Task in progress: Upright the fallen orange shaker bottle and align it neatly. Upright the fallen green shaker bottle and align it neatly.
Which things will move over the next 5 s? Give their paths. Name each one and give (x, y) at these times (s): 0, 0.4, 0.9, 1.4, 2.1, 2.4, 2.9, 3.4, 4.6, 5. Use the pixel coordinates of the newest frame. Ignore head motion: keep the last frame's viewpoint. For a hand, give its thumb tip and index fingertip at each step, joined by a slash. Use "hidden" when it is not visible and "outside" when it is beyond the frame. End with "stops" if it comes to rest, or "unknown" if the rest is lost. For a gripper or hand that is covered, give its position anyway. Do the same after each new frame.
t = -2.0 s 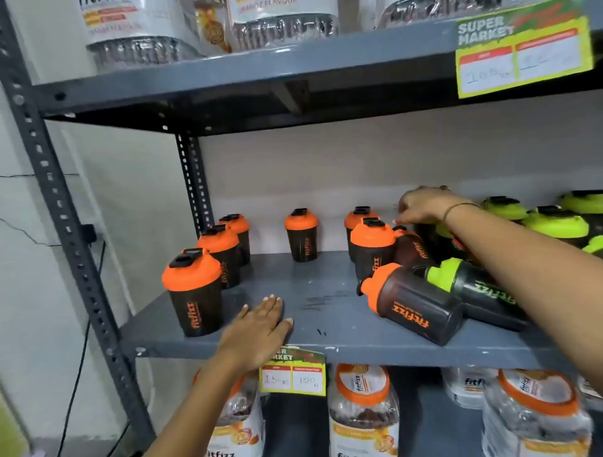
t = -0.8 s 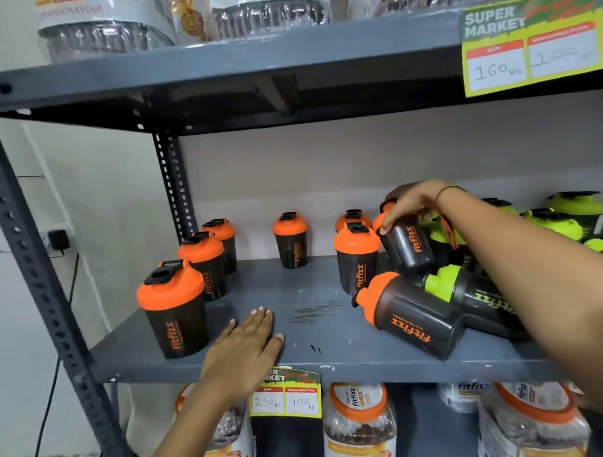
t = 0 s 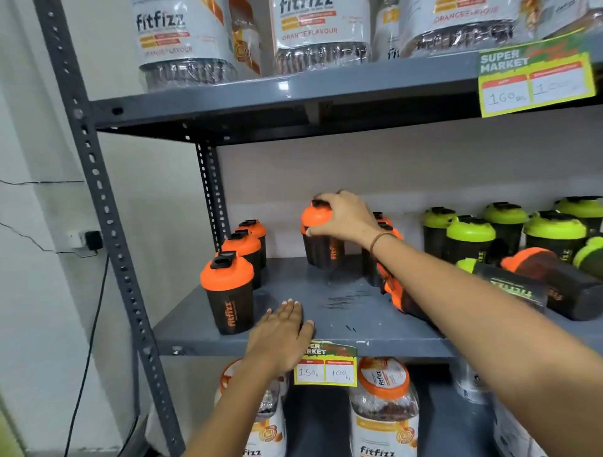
orange-lidded black shaker bottle: (322, 236) (317, 261) (317, 251) stops
orange-lidded black shaker bottle: (400, 297) (400, 297) (400, 297) (430, 302) (349, 261) (326, 288) stops
left hand: (310, 319)/(297, 297) (309, 318)/(297, 296) (309, 319)/(298, 298) (303, 326)/(290, 307) (301, 327)/(290, 308) stops
right hand: (306, 232)/(314, 203) (299, 257)/(312, 228) (324, 247)/(343, 208) (395, 305)/(404, 262) (339, 263)/(354, 220) (318, 291)/(328, 245) (377, 274)/(392, 224) (474, 317)/(474, 259) (573, 217)/(578, 199) (537, 284)/(552, 258)

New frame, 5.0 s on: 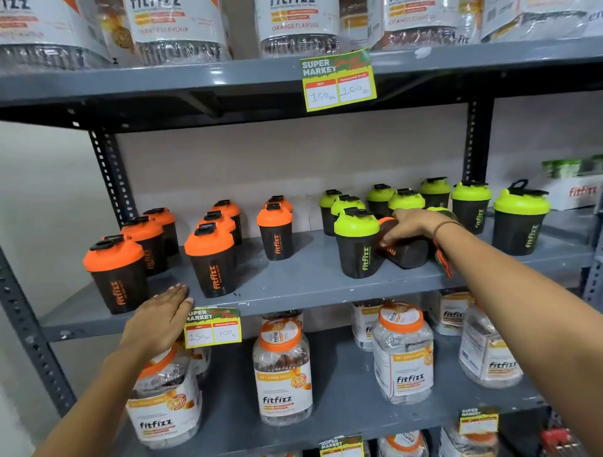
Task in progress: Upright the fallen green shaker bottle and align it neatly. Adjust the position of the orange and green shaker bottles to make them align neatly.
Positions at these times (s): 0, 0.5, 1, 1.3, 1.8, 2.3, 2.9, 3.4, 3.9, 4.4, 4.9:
orange-lidded black shaker bottle: (403, 243) (392, 198) (291, 215) (273, 252) stops
green-lidded black shaker bottle: (443, 231) (443, 231) (443, 231) (443, 231) (443, 231) (443, 231) (446, 235) (446, 223) (435, 231) (433, 232) (430, 233)
left hand: (188, 299)/(183, 284) (187, 298)/(184, 285) (188, 298)/(185, 285) (187, 298)/(184, 283) (185, 296)/(180, 281) (321, 276)/(315, 241) (337, 274)/(325, 267) (338, 274)/(326, 263) (339, 273)/(327, 262) (376, 261)/(335, 243) (394, 264)/(355, 248)
right hand: (380, 244)/(397, 224) (377, 202)/(403, 167) (281, 230)/(300, 188) (263, 269)/(282, 225) (262, 269)/(292, 216) (347, 176)/(352, 158) (420, 212)/(442, 195) (435, 223)/(455, 188) (423, 247)/(449, 202) (432, 250)/(438, 215) (430, 253)/(430, 224)

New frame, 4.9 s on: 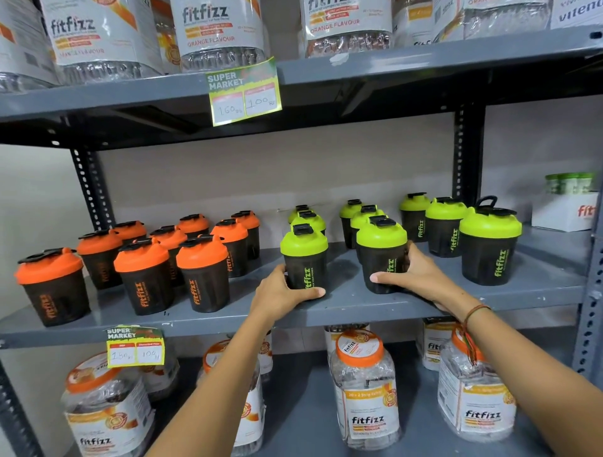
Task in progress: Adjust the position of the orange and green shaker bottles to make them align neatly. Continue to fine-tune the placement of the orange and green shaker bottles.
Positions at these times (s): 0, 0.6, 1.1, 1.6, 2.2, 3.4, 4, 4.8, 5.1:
orange-lidded black shaker bottle: (204, 274) (204, 274) (204, 274) (209, 273) (218, 272) (193, 276) stops
left hand: (327, 289)/(299, 269) (333, 289)/(297, 262) (225, 301)/(170, 291) (225, 288)/(193, 282) (233, 290)/(202, 284) (25, 267)/outside (59, 307)/(40, 296) (61, 307)/(52, 299) (58, 309)/(44, 295)
right hand: (372, 279)/(387, 245) (374, 274)/(390, 240) (468, 238)/(516, 215) (460, 261)/(510, 248) (457, 261)/(506, 260) (165, 225)/(198, 191) (113, 296)/(168, 257) (106, 305)/(156, 278) (99, 307)/(158, 276)

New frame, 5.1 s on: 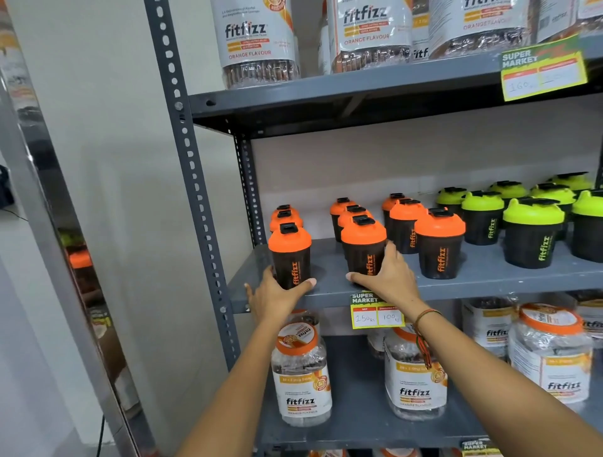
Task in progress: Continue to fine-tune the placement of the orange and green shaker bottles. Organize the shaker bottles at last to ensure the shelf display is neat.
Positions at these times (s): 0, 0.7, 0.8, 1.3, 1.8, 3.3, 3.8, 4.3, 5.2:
left hand: (312, 276)/(276, 266) (345, 282)/(336, 279) (345, 281)/(335, 276) (345, 280)/(336, 268) (345, 279)/(337, 265) (349, 269)/(342, 266) (384, 276)/(350, 263) (382, 279)/(353, 263) (343, 277)/(336, 266)
right hand: (346, 274)/(379, 248) (369, 258)/(381, 239) (382, 245)/(393, 229) (352, 208)/(351, 191) (348, 225)/(341, 207) (441, 164)/(443, 160) (429, 268)/(449, 244) (433, 270)/(443, 239) (406, 213)/(406, 200)

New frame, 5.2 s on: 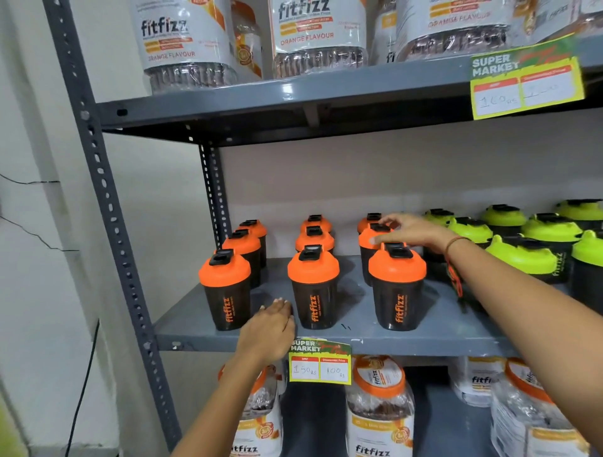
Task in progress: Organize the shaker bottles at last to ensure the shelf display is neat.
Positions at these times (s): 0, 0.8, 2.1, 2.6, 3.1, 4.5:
green-lidded black shaker bottle: (521, 259) (521, 259) (521, 259) (521, 278) (517, 278) (495, 281)
green-lidded black shaker bottle: (590, 269) (590, 269) (590, 269) (602, 275) outside (579, 279)
orange-lidded black shaker bottle: (377, 249) (382, 243) (390, 251) stops
left hand: (290, 314)/(288, 298) (290, 313)/(288, 296) (559, 323)/(468, 276) (575, 311)/(505, 294) (577, 317)/(507, 294) (473, 308)/(457, 292)
right hand: (371, 242)/(377, 225) (382, 245)/(384, 227) outside outside outside (550, 233)/(534, 213)

